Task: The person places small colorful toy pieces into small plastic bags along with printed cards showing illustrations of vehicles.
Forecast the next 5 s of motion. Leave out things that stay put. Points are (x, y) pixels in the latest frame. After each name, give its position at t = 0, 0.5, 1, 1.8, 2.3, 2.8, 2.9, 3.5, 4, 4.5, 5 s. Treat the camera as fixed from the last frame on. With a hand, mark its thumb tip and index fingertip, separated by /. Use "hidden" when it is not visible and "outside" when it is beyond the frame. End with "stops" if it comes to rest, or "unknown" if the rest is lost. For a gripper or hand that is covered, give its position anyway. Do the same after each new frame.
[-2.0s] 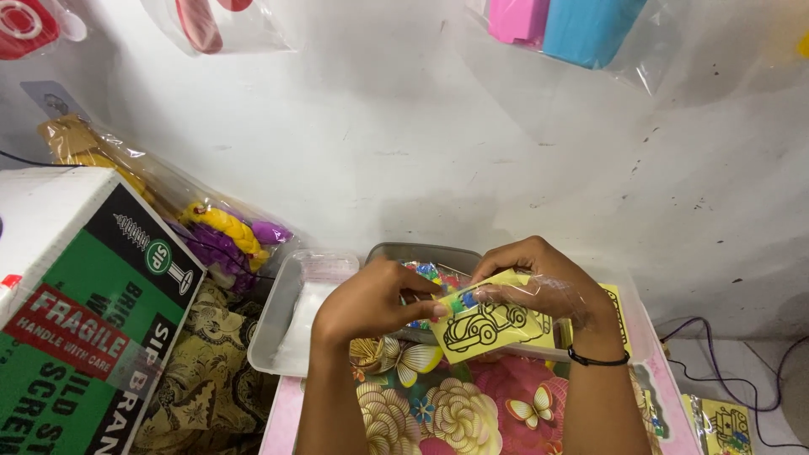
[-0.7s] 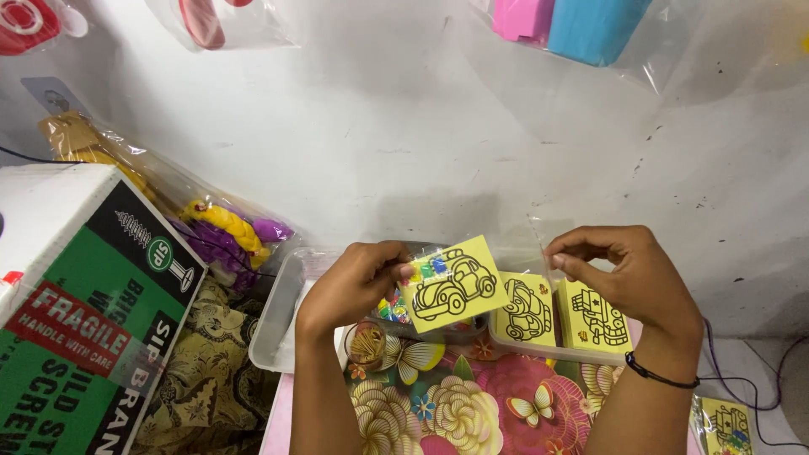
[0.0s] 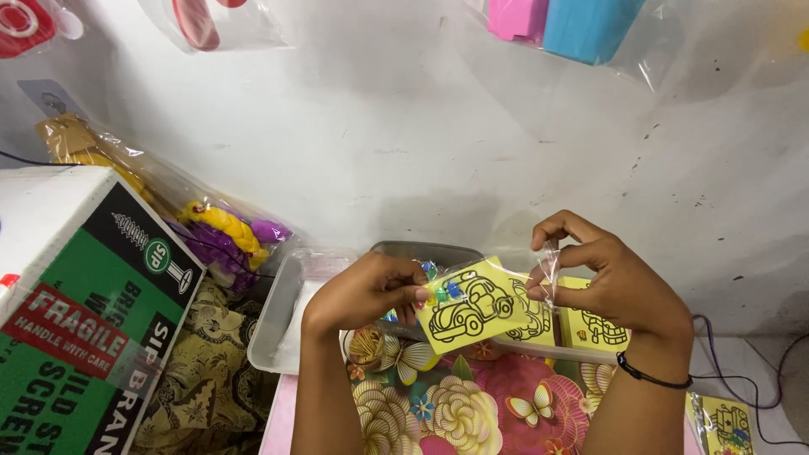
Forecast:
clear bag with yellow car card and colorful pieces: (470, 305) (473, 307) (464, 232) (482, 254) (469, 276) (467, 279) (468, 279) (468, 261) (472, 260) (479, 279) (477, 278)
left hand: (428, 294)/(420, 306) (429, 295)/(422, 307) (410, 247)/(417, 252) (446, 284)/(436, 293) (431, 246)/(433, 232) (426, 238)/(422, 224) (428, 240)/(415, 213) (438, 244)/(438, 226) (439, 245)/(438, 243) (446, 261)/(442, 243) (442, 260)/(441, 241)
right hand: (534, 302)/(533, 288) (522, 286)/(513, 270) (526, 247)/(512, 234) (518, 241)/(526, 257) (507, 260)/(503, 264) (510, 260)/(520, 211) (508, 257)/(502, 225) (514, 248)/(503, 225) (519, 244)/(507, 237) (525, 242)/(510, 230) (515, 245)/(501, 229)

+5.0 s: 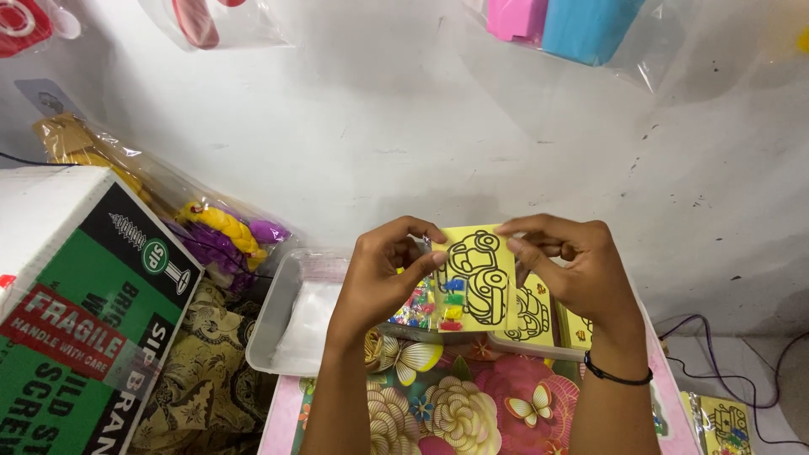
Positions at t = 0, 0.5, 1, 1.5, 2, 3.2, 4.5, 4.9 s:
clear bag with yellow car card and colorful pieces: (477, 278) (481, 305) (468, 318) (472, 306) (469, 326) (480, 322) (495, 294) (533, 287)
left hand: (441, 260)/(441, 241) (442, 266)/(443, 261) (443, 277)/(447, 280) (464, 290)/(456, 280) (461, 287)/(457, 288) (429, 269)/(421, 279) (464, 265)/(464, 249) (481, 277)/(480, 252)
right hand: (515, 245)/(501, 229) (512, 270)/(489, 228) (495, 254)/(483, 255) (482, 283)/(480, 287) (479, 283)/(485, 293) (503, 275)/(530, 299) (515, 268)/(495, 259) (557, 250)/(532, 257)

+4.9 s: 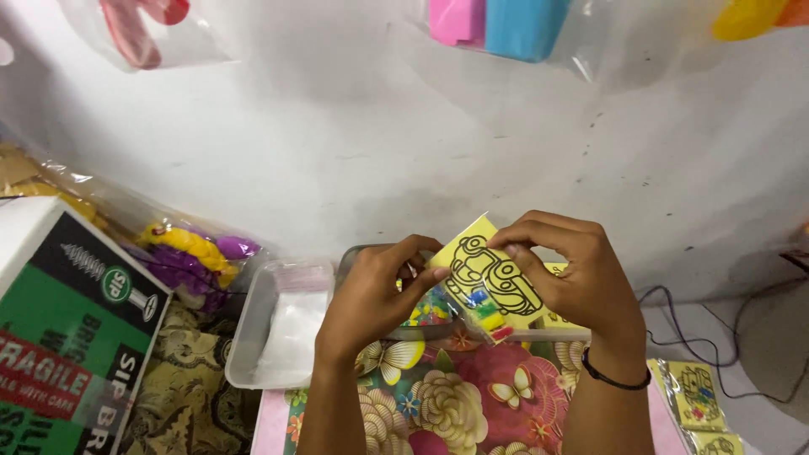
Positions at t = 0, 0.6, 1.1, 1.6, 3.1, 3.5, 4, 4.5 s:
clear bag with yellow car card and colorful pieces: (493, 278) (787, 449) outside outside outside stops
left hand: (444, 274)/(442, 250) (452, 301)/(458, 276) (424, 296)/(428, 275) (412, 285)/(415, 261) (417, 294)/(422, 272) (418, 293)/(420, 273) (418, 298)/(422, 275) (426, 309)/(423, 295)
right hand: (512, 241)/(489, 250) (779, 416)/(768, 400) outside outside outside outside outside outside

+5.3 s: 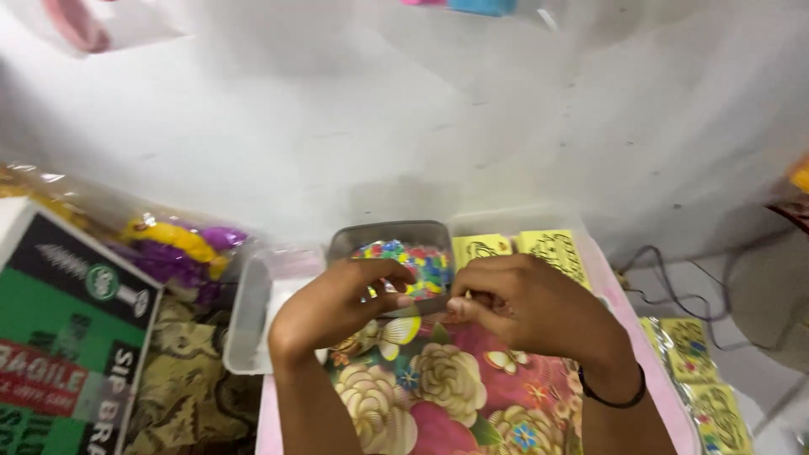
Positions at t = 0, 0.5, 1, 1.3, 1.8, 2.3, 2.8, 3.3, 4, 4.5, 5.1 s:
clear plastic bag: hidden hidden hidden (272, 291) (223, 287) (370, 269) (418, 274) (427, 281) (433, 306) (429, 325) (416, 332)
left hand: (404, 302)/(409, 287) (334, 289)/(341, 279) (290, 317)/(278, 291) (290, 317)/(286, 314) (247, 310)/(233, 320) (410, 340)/(403, 336) (421, 292)/(400, 251) (427, 293)/(431, 299) (425, 323)/(425, 329) (428, 314)/(436, 329) (430, 320)/(429, 327)
right hand: (460, 309)/(471, 313) (436, 280)/(435, 274) (415, 274)/(423, 275) (409, 278)/(410, 277) (404, 279)/(409, 274) (419, 284)/(427, 276) (458, 264)/(465, 266) (464, 259)/(463, 272) (450, 300)/(442, 288) (441, 288)/(454, 298) (450, 289)/(443, 267)

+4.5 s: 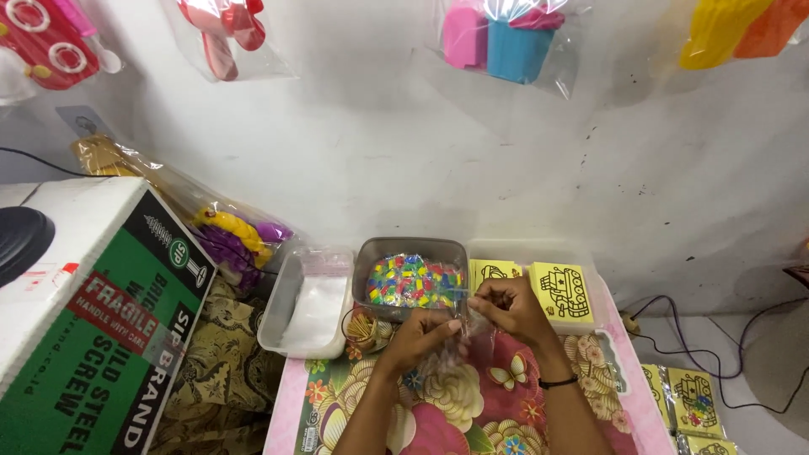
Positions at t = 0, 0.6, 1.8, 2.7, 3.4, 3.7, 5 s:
clear plastic bag: (456, 336) (445, 340) (441, 339) (443, 335) (435, 341) (428, 345) (445, 349)
yellow card with car drawing: (496, 279) (496, 279) (496, 279) (496, 280) (486, 266) (474, 276) (444, 300)
left hand: (457, 326)/(463, 341) (458, 331)/(456, 338) (449, 333)/(438, 349) (449, 338)/(437, 350) (450, 347)/(434, 351) (449, 338)/(437, 347) (449, 325)/(458, 334)
right hand: (472, 305)/(482, 315) (482, 303)/(477, 284) (502, 294)/(519, 267) (504, 298)/(518, 261) (536, 265)/(545, 262) (521, 271)/(529, 267) (484, 293)/(477, 272)

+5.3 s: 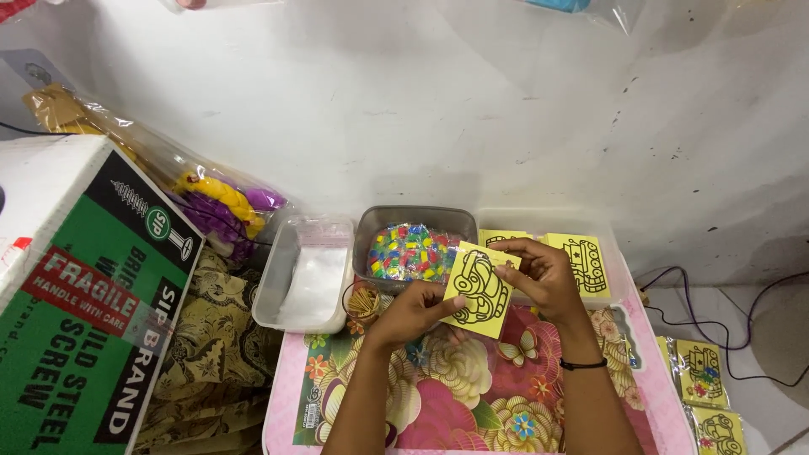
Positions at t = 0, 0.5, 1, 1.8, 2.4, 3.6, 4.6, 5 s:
clear plastic bag: (455, 329) (455, 336) (459, 343) (458, 338) (475, 296) (501, 245) (407, 222) (407, 224)
yellow card with car drawing: (480, 289) (484, 284) (487, 285) (483, 281) (477, 299) (493, 250) (394, 241) (394, 242)
left hand: (463, 304)/(469, 317) (461, 312)/(472, 303) (469, 320)/(468, 323) (466, 313)/(471, 314) (466, 312)/(471, 309) (455, 298)/(464, 273) (383, 261)/(391, 256) (383, 261)/(393, 255)
right hand: (494, 271)/(492, 247) (514, 256)/(504, 252) (531, 244)/(515, 241) (521, 252)/(509, 242) (513, 265)/(499, 258) (549, 237)/(545, 235) (439, 292)/(444, 281) (447, 293)/(444, 282)

